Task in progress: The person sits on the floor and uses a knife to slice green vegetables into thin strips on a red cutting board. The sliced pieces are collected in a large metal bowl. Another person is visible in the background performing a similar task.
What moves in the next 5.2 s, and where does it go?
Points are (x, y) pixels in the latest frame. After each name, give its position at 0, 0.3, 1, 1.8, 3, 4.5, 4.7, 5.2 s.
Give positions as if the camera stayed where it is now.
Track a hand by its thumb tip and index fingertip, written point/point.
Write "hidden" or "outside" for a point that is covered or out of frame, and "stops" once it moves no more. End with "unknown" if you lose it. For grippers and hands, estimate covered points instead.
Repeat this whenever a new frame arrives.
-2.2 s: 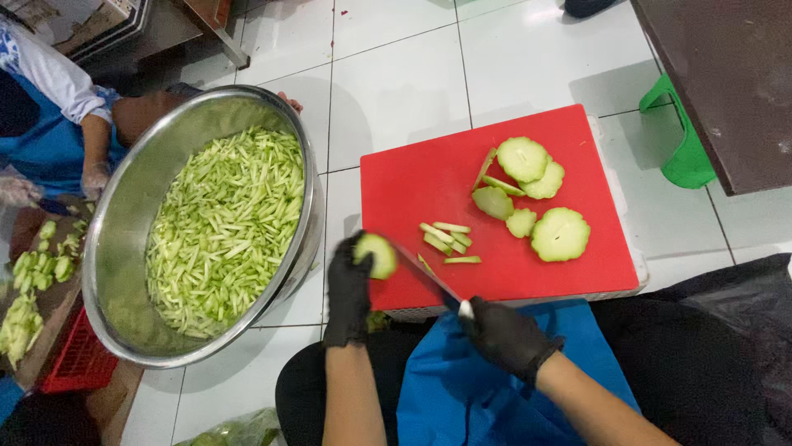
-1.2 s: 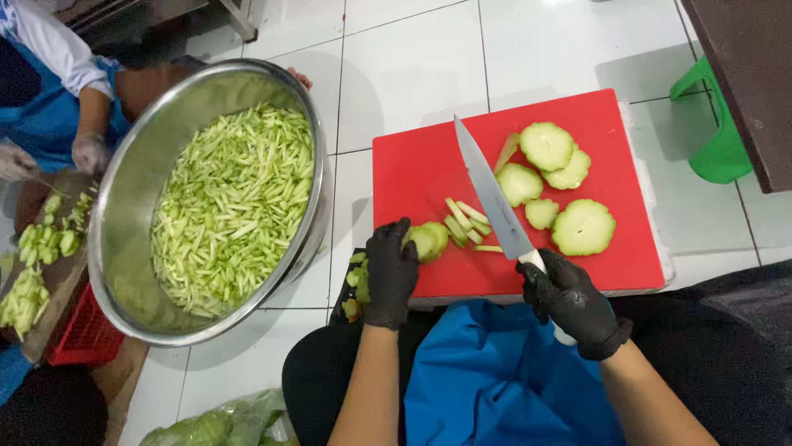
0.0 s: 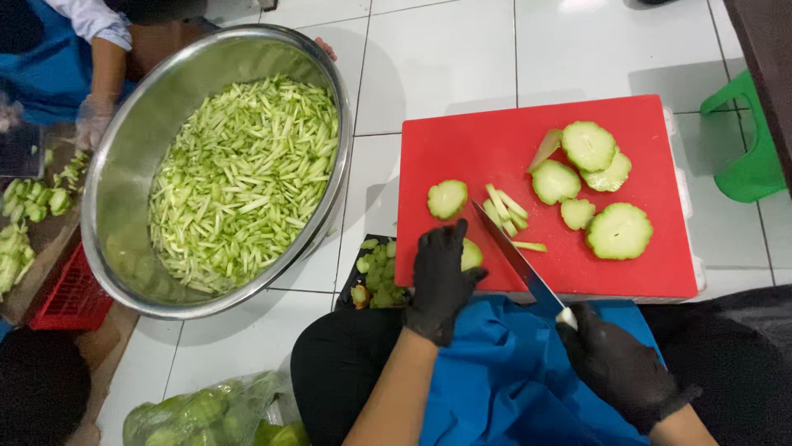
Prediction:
large knife with white handle: (522, 266) (522, 265) (509, 260) (487, 246) (471, 227) (463, 224) (464, 239) (465, 229)
lobed green vegetable slice: (447, 198) (456, 183) (458, 171) stops
darker green vegetable slice: (467, 255) (462, 255) (471, 248) stops
left hand: (482, 271)/(459, 222) (458, 196)/(447, 163) (476, 261)/(462, 224) (464, 257)/(457, 239) (456, 251)/(455, 238) (453, 252)/(426, 220) (453, 248)/(422, 218) (452, 252)/(432, 226)
right hand: (562, 329)/(566, 308) (552, 323)/(560, 304) (535, 312)/(547, 310) (509, 297)/(531, 296) (494, 272)/(510, 272) (489, 272)/(506, 272) (491, 295)/(508, 293) (494, 279)/(511, 279)

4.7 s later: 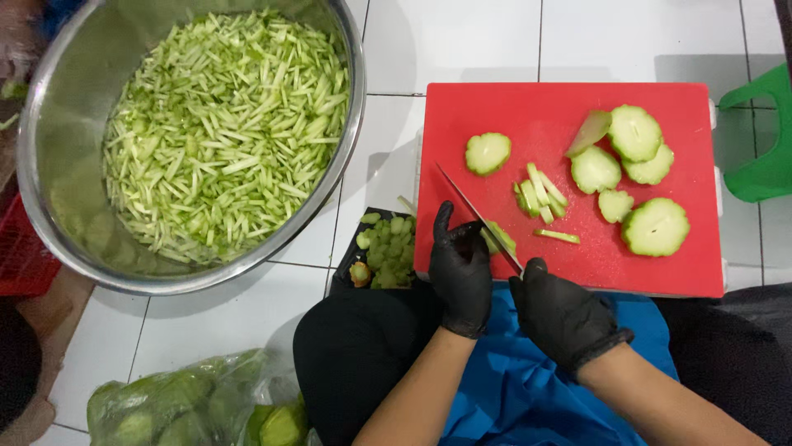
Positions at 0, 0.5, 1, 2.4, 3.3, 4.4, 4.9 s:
large knife with white handle: (488, 227) (487, 215) (480, 214) (480, 227) (478, 228) (476, 244) (479, 235)
lobed green vegetable slice: (488, 152) (488, 152) (488, 152) (488, 152) (488, 152) (495, 144) (467, 124)
left hand: (480, 237)/(448, 202) (477, 241)/(457, 211) (474, 239)/(457, 211) (480, 236)/(459, 215) (473, 240)/(458, 218) (503, 151)/(488, 105) (484, 145)/(462, 110)
right hand: (516, 288)/(533, 286) (518, 270)/(534, 270) (505, 265)/(521, 265) (509, 280)/(523, 276) (509, 278)/(517, 277) (501, 291)/(516, 284) (509, 285)/(520, 277)

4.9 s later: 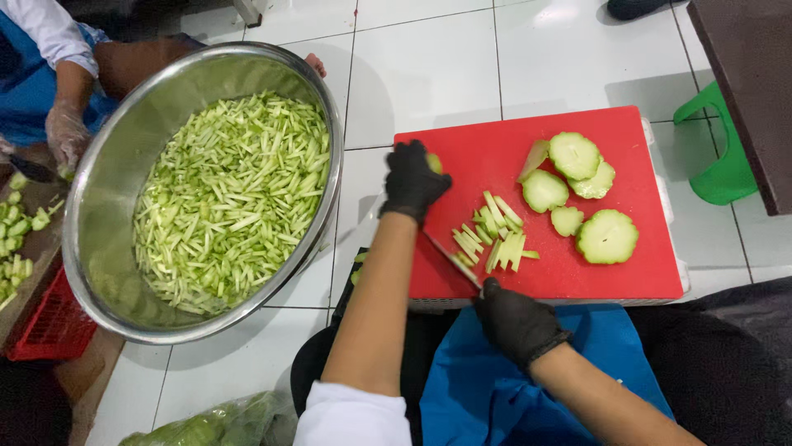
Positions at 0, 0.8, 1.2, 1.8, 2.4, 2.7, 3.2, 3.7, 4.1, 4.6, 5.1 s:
large knife with white handle: (452, 260) (468, 240) (461, 230) (458, 230) (463, 240) (453, 232) (455, 230) (449, 231) (448, 239) (445, 240) (442, 246)
lobed green vegetable slice: (431, 164) (454, 248) (455, 248) (454, 245) (455, 252) (451, 254) (451, 255) stops
left hand: (445, 180)/(424, 152) (446, 260)/(445, 222) (448, 258)/(414, 213) (444, 250)/(408, 211) (443, 248)/(405, 213) (437, 251)/(401, 218) (439, 248)/(402, 219) (436, 249)/(403, 216) (438, 257)/(406, 223) (439, 257)/(404, 226) (438, 260)/(409, 231)
right hand: (482, 303)/(493, 296) (492, 287)/(511, 286) (491, 278)/(510, 275) (487, 279)/(506, 271) (487, 285)/(503, 272) (479, 272)/(498, 270) (479, 270)/(494, 269) (475, 270)/(491, 268) (478, 281)/(491, 272) (472, 283)/(487, 274) (475, 288)/(487, 286)

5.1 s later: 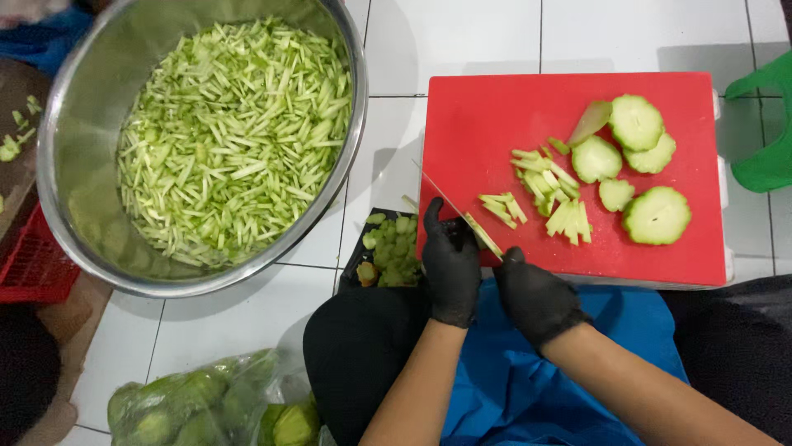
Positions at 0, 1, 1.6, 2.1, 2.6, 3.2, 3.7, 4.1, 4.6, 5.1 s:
large knife with white handle: (468, 221) (470, 222) (528, 213) (536, 216) (575, 191) (775, 123) (693, 151) (494, 231) (490, 214) (481, 199)
small green vegetable slice: (616, 195) (616, 195) (616, 195) (616, 195) (616, 195) (616, 195) (591, 171) (452, 223) (478, 223) (477, 220)
bunch of green vegetable strips: (504, 208) (504, 208) (535, 219) (557, 220) (507, 215) (507, 215) (507, 215) (494, 210) (515, 196) (515, 196)
left hand: (467, 236)/(438, 203) (471, 233)/(441, 200) (509, 239)/(525, 184) (533, 236)/(564, 209) (454, 198)/(467, 192) (511, 183)/(516, 149) (590, 171)/(597, 151) (436, 220)/(439, 206) (468, 227)/(455, 194) (465, 221)/(449, 192)
right hand: (502, 268)/(514, 265) (499, 277)/(516, 268) (556, 259)/(571, 238) (567, 267)/(585, 243) (603, 244)/(616, 228) (741, 199)/(733, 186) (687, 220)/(663, 217) (527, 273)/(530, 276) (520, 269)/(541, 264) (511, 250)/(528, 246)

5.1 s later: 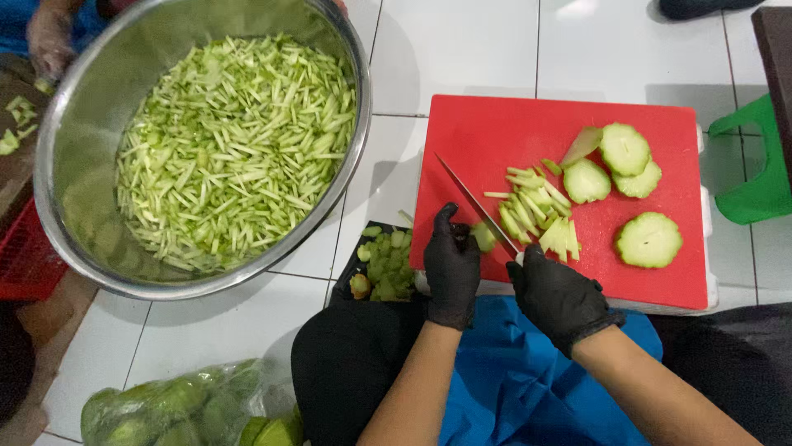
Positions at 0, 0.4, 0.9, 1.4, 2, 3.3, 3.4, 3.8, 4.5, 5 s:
large knife with white handle: (486, 217) (481, 210) (475, 215) (478, 223) (466, 217) (765, 174) (763, 172) (743, 177) (496, 249) (519, 227)
thin pale green vegetable slice: (580, 145) (580, 145) (580, 145) (580, 145) (580, 145) (580, 145) (586, 140) (595, 185) (464, 242) (499, 243)
round green vegetable slice: (585, 181) (585, 181) (585, 181) (585, 181) (585, 181) (585, 181) (585, 181) (594, 193) (467, 247) hidden
left hand: (470, 238)/(455, 208) (469, 236)/(455, 205) (472, 238)/(455, 208) (470, 235)/(453, 208) (475, 233)/(455, 212) (573, 159)/(564, 117) (577, 149)/(584, 120) (587, 194)/(588, 159) (469, 244)/(452, 224) (506, 263)/(492, 218)
right hand: (515, 269)/(532, 266) (501, 257)/(515, 260) (501, 267)/(517, 263) (502, 271)/(519, 271) (492, 267)/(506, 264) (738, 224)/(703, 231) (737, 225)/(702, 233) (723, 227)/(686, 232) (515, 299)/(518, 303) (536, 278)/(549, 282)

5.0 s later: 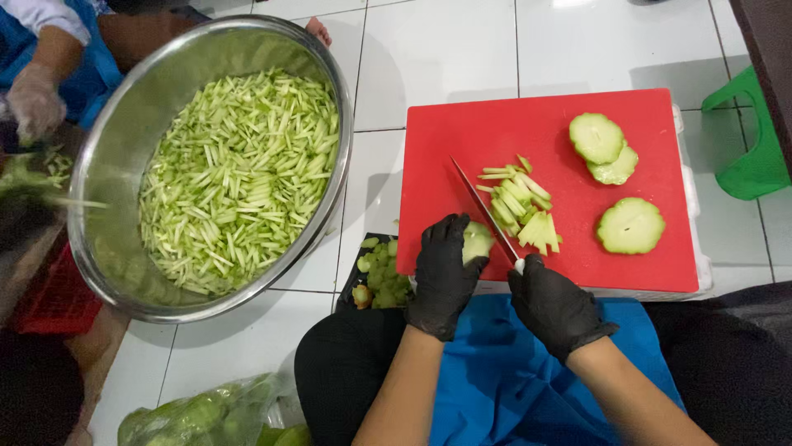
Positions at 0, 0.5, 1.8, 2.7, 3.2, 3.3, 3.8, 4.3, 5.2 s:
large knife with white handle: (494, 224) (487, 228) (484, 223) (474, 218) (476, 236) (478, 235) (470, 228) stops
left hand: (482, 260)/(465, 218) (461, 241)/(462, 221) (465, 238)/(450, 209) (462, 240)/(443, 209) (456, 243)/(433, 207) (459, 243)/(431, 208) (455, 244)/(436, 209) (462, 249)/(439, 215) (464, 246)/(452, 222)
right hand: (513, 273)/(528, 276) (509, 280)/(528, 281) (505, 269)/(522, 266) (497, 260)/(513, 261) (506, 289)/(524, 286) (502, 285)/(522, 282) (499, 279)/(519, 273) (494, 274)/(513, 268) (497, 272)/(513, 270)

